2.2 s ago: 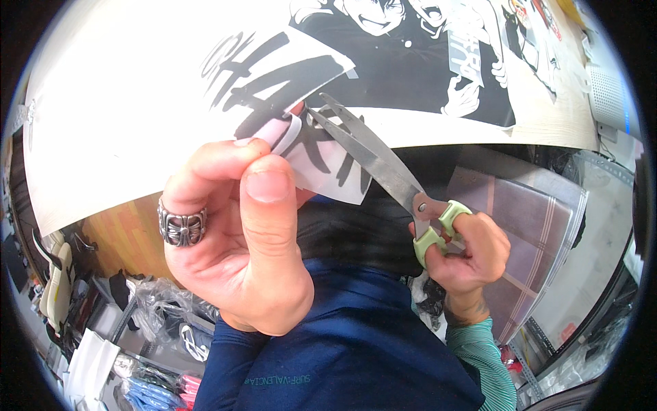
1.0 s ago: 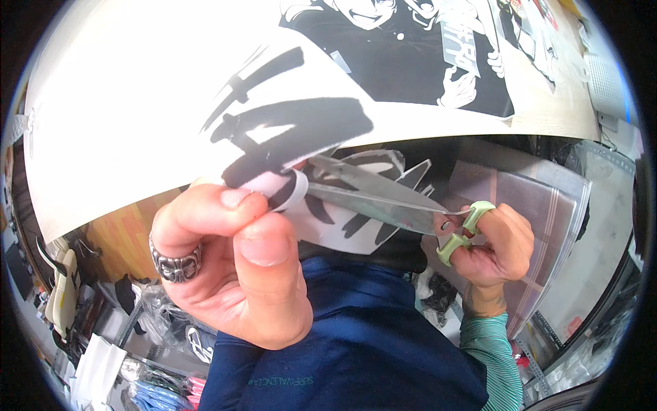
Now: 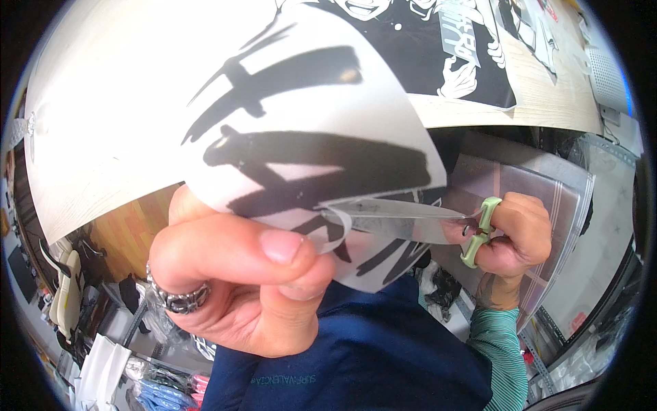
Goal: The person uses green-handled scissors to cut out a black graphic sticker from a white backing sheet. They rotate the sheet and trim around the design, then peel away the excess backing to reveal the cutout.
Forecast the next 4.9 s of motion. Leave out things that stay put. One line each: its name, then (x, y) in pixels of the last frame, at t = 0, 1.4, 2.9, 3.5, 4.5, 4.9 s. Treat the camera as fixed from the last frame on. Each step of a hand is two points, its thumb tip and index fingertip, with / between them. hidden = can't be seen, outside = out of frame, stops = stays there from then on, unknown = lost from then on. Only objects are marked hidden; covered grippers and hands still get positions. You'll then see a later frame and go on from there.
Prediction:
green-handled scissors: (452, 226) (476, 242) (471, 45) stops
white sticker sheet with black lettering: (313, 173) (368, 199) (348, 151) (361, 148) (356, 173) (333, 171)
thin white strip of backing: (341, 228) (373, 264) hidden (399, 188) (365, 215) (344, 221)
left hand: (290, 292)/(260, 237) (339, 278)/(298, 244) (331, 243)/(313, 221) (348, 230)/(297, 169) (293, 236)/(244, 122) (233, 240)/(212, 152)
right hand: (461, 229)/(491, 219) (483, 248)/(508, 225) (407, 230)/(372, 196) (397, 209)/(401, 168) (383, 226)/(399, 189) (376, 208)/(384, 184)

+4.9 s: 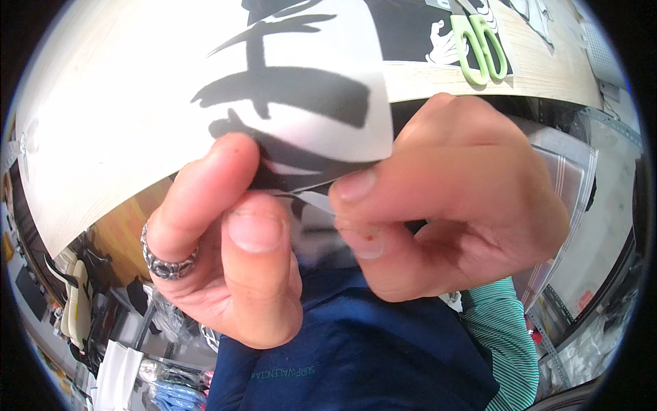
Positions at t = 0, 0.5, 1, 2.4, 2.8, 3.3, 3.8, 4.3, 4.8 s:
green-handled scissors: (469, 15) (469, 15) (469, 15) (469, 15) (469, 15) (469, 15) outside outside (373, 258)
white sticker sheet with black lettering: (303, 144) (279, 131) (122, 173) (334, 146) (314, 141) (267, 103) (235, 114) (213, 113) (146, 167)
thin white strip of backing: (320, 201) (308, 172) (410, 130) hidden hidden hidden hidden hidden hidden
left hand: (205, 231)/(173, 139) (198, 182)/(158, 133) (95, 205)/(75, 165) (319, 278)/(211, 131) (312, 258)/(178, 99) (314, 220)/(146, 62) (311, 239)/(118, 73) (283, 256)/(114, 78) (137, 216)/(91, 178)
right hand: (361, 185)/(360, 152) (339, 189)/(334, 147) (444, 113)/(421, 97) (362, 253)/(373, 167) (496, 122)/(465, 124) (475, 54)/(485, 47) (485, 50)/(491, 46) (512, 111)/(493, 77) (396, 381)/(366, 282)

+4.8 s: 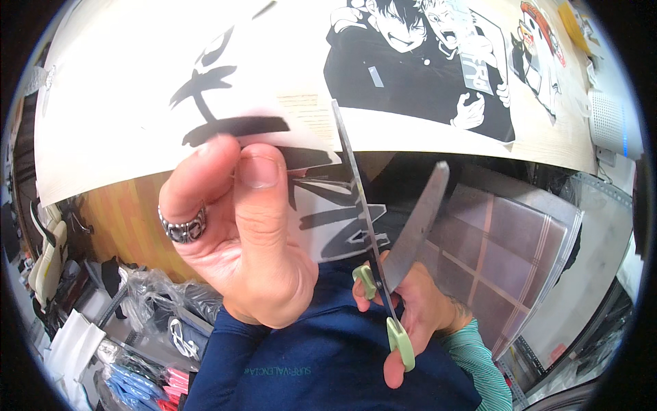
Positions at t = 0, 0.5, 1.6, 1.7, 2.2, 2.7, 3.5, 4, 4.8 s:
green-handled scissors: (384, 272) (366, 269) (353, 257) (352, 257) (344, 251) (343, 238) (474, 169) (447, 262) (442, 253)
white sticker sheet with black lettering: (277, 139) (279, 135) (276, 146) (276, 148) (260, 145) (263, 117) (313, 129) (340, 145) (344, 152)
left hand: (245, 175)/(210, 124) (259, 172)/(214, 112) (254, 205)/(186, 131) (253, 206)/(182, 130) (251, 216)/(181, 132) (255, 203)/(183, 126) (320, 172)/(256, 69) (350, 208)/(253, 64) (367, 225)/(247, 61)
right hand: (388, 386)/(373, 294) (369, 381)/(362, 279) (357, 353)/(381, 268) (356, 350)/(380, 268) (351, 350)/(380, 264) (346, 346)/(373, 263) (461, 284)/(443, 211) (454, 301)/(476, 258) (454, 299)/(479, 263)

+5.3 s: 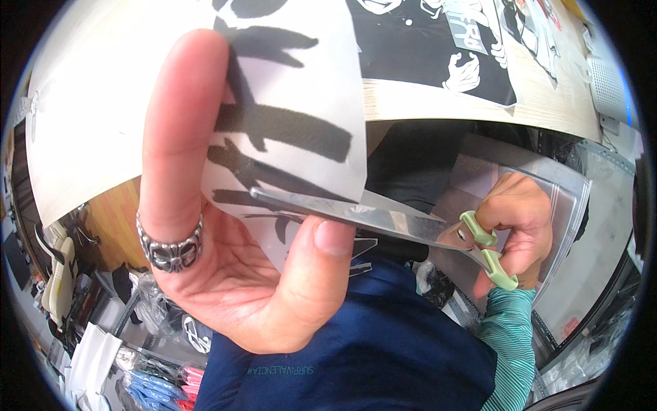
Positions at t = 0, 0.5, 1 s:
white sticker sheet with black lettering: (291, 128) (280, 138) (287, 138)
left hand: (299, 195)/(150, 77) (361, 272)/(140, 53) (318, 202)/(135, 68)

